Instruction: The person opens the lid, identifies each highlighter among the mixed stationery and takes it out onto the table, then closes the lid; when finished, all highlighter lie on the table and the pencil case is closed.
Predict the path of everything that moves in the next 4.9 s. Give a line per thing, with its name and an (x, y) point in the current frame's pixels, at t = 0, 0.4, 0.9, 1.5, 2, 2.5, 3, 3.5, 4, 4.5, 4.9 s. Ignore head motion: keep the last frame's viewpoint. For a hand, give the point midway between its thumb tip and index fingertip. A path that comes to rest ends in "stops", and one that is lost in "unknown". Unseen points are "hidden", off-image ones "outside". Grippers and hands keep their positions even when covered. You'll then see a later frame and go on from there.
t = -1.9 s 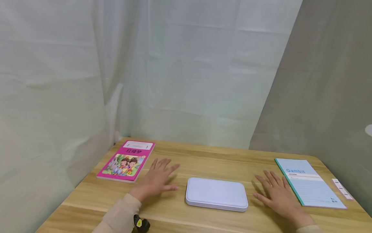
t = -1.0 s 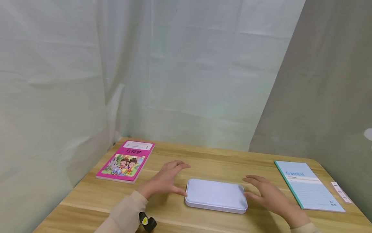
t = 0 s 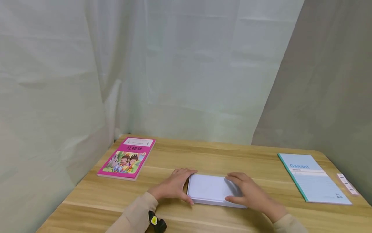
pale lavender pencil case with hinged lid: (217, 190) (217, 190) (217, 189) (217, 189) (217, 190) (217, 188) (218, 188) (218, 184) (218, 182) (218, 178) (219, 175)
right hand: (219, 189) (218, 190) (216, 191) (216, 191) (216, 192) (216, 192) (217, 190) (218, 185) (219, 176) (221, 167) (221, 161)

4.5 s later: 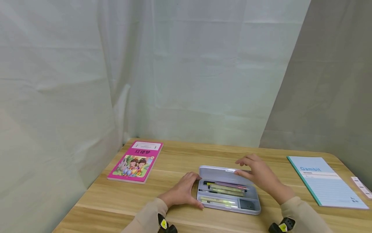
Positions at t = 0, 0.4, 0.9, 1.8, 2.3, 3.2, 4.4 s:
right hand: (230, 170) (229, 164) (229, 161) (232, 160) (231, 162) (229, 168) (229, 167)

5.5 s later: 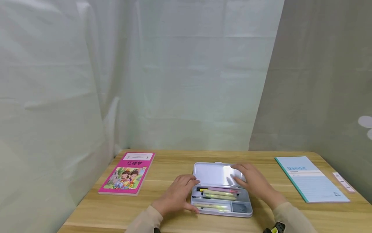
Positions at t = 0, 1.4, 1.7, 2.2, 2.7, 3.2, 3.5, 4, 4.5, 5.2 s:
pink highlighter: (224, 190) (224, 190) (224, 190) (224, 189) (226, 188) (234, 181) (240, 178) (251, 181) (262, 184) (266, 191)
right hand: (226, 173) (232, 193) (233, 194) (233, 195) (235, 190) (242, 184) (249, 182) (260, 183) (271, 186) (275, 193)

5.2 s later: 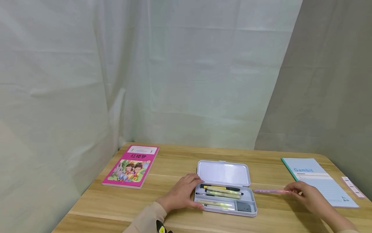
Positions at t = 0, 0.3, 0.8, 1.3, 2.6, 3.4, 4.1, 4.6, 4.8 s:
right hand: (281, 194) (280, 195) (280, 197) (279, 196) (270, 184) (243, 188) (230, 194) stops

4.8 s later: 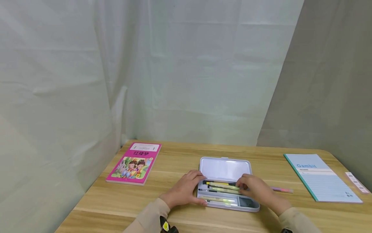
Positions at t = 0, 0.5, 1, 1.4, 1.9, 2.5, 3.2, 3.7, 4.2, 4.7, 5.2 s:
pale yellow highlighter: (226, 186) (227, 185) (230, 183) (233, 181) (241, 178) (252, 177) (266, 177) (271, 179) (273, 182) stops
right hand: (232, 191) (233, 187) (236, 185) (242, 183) (249, 180) (260, 179) (275, 180) (282, 183) (282, 185) stops

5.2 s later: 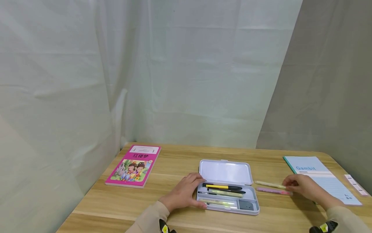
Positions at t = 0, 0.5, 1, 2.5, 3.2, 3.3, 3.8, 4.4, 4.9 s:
right hand: (279, 189) (280, 188) (278, 180) (241, 192) (234, 197) (233, 198) (232, 199) (232, 198) (234, 195)

